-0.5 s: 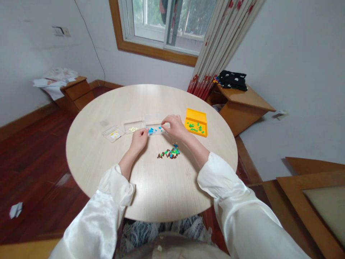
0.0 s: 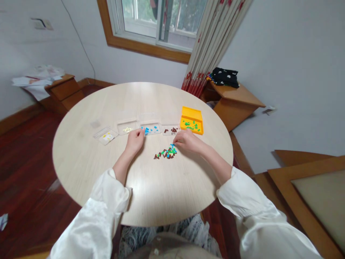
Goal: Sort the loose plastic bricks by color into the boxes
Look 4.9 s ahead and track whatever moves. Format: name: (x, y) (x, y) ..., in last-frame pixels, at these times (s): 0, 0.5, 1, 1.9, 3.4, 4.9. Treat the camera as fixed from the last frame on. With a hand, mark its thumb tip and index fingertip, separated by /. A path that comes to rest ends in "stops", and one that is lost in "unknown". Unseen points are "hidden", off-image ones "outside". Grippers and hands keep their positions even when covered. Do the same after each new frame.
small blue brick: hidden hidden hidden (171, 146) (156, 125) (148, 133)
left hand: (144, 128)/(140, 138) (145, 129)/(140, 139) (145, 129)/(141, 139) (145, 128)/(141, 138) (146, 128)/(142, 138) (147, 131)/(154, 125)
right hand: (175, 142)/(174, 145) (175, 145)/(172, 147) (174, 146)/(170, 147) (174, 146)/(170, 149) (158, 126)/(156, 129) (150, 133)/(146, 132)

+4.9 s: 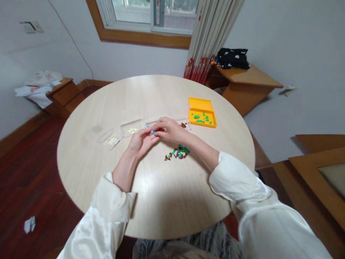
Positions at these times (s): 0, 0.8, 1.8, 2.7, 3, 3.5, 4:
small blue brick: (154, 132) (151, 132) (164, 119) hidden hidden hidden hidden
small white brick: hidden hidden hidden (181, 140) (180, 138) (179, 141) (129, 125)
left hand: (152, 131)/(159, 123) (154, 137)/(159, 124) (158, 133)/(162, 136) (163, 133)/(156, 142) (174, 138)/(171, 142) (184, 143)/(179, 143) (132, 126)/(131, 126)
right hand: (155, 132)/(151, 132) (154, 133)/(150, 134) (166, 119)/(162, 120) (183, 140)/(181, 141) (181, 139)/(179, 140) (179, 142)/(178, 145) (183, 140)/(176, 144)

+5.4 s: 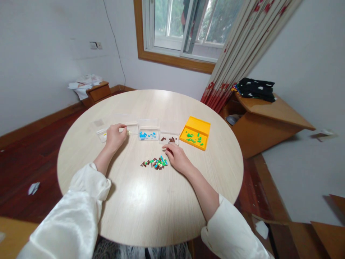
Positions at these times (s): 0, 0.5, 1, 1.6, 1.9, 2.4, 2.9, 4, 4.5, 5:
small pale yellow brick: (163, 150) (165, 145) (163, 148) (159, 148) (155, 145) (136, 133) (126, 130) hidden hidden hidden
left hand: (125, 128)/(127, 128) (128, 129)/(129, 130) (151, 144)/(152, 145) (158, 149)/(158, 150) (153, 146)/(155, 147) (136, 134)/(137, 134) (126, 130)/(128, 130) (122, 129)/(125, 129) (129, 130)/(131, 130) (160, 153)/(161, 152)
right hand: (166, 151)/(161, 150) (167, 149)/(161, 144) (162, 148)/(162, 140) (158, 147)/(159, 142) (160, 147)/(159, 144) (167, 158)/(164, 158) (166, 159)/(163, 160) (166, 158)/(164, 160) (165, 154)/(165, 154) (160, 151)/(164, 150)

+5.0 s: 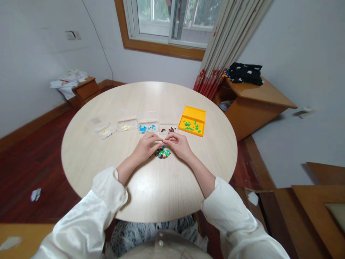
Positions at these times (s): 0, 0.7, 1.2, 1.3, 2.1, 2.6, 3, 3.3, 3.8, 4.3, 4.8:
small cream brick: (163, 141) (145, 129) (125, 125) (125, 125) hidden hidden hidden hidden hidden hidden hidden
small blue brick: hidden hidden hidden hidden (165, 142) (165, 139) (162, 139) (157, 135) (147, 128) (144, 127) hidden
left hand: (162, 143)/(163, 142) (144, 131)/(145, 132) (123, 125)/(124, 126) (123, 126)/(125, 127) (124, 127)/(126, 127) (153, 135)/(153, 135) (162, 140)/(162, 141) (156, 136)/(158, 137) (145, 130)/(148, 130) (143, 128)/(144, 128) (143, 129)/(145, 126)
right hand: (162, 141)/(166, 141) (165, 144)/(161, 144) (164, 147)/(162, 149) (164, 146)/(163, 149) (166, 143)/(162, 143) (164, 138)/(164, 140) (161, 137)/(160, 141) (163, 142)/(161, 144) (166, 148)/(161, 149) (166, 148)/(163, 150) (166, 144)/(164, 146)

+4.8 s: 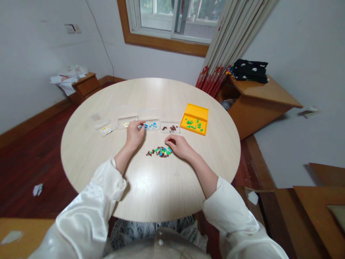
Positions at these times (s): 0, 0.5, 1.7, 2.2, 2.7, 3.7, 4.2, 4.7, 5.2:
small brown brick: (165, 142) (172, 132) hidden hidden hidden hidden hidden hidden hidden
left hand: (143, 126)/(146, 124) (145, 127)/(147, 124) (156, 146)/(162, 149) (157, 146)/(159, 149) (158, 147)/(160, 150) (157, 145)/(158, 149) stops
right hand: (167, 142)/(165, 144) (174, 134)/(171, 134) (185, 129)/(179, 127) (167, 146)/(160, 150) (163, 148)/(161, 148) (164, 147)/(161, 148) stops

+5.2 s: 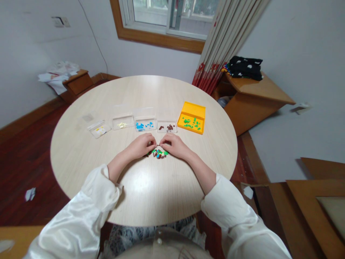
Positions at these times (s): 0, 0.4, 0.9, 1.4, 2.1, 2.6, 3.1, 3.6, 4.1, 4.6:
small brown brick: (158, 145) (159, 145) (158, 145) (168, 129) (174, 123) hidden hidden hidden hidden hidden
small blue brick: hidden hidden hidden hidden hidden (162, 146) (159, 144) (141, 125) (140, 124) hidden
left hand: (155, 145)/(155, 148) (156, 145)/(155, 148) (159, 145)/(156, 148) (156, 138)/(155, 141) (157, 139)/(157, 142) (159, 146)/(163, 148) (157, 144)/(159, 146) (140, 126)/(143, 125) (138, 125)/(140, 124) (159, 137)/(160, 135)
right hand: (161, 145)/(160, 147) (161, 144)/(160, 146) (158, 145)/(158, 147) (169, 129)/(167, 130) (174, 124)/(170, 123) (165, 137)/(162, 138) (165, 146)/(165, 147) (163, 141)/(162, 143) (163, 137)/(160, 138) (161, 136)/(160, 136)

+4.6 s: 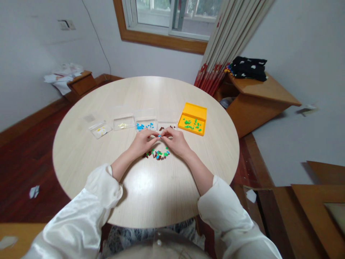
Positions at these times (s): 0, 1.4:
small blue brick: (160, 136) (141, 126)
left hand: (159, 138)/(160, 136) (140, 127)/(142, 126)
right hand: (161, 137)/(160, 138) (167, 141)/(165, 142)

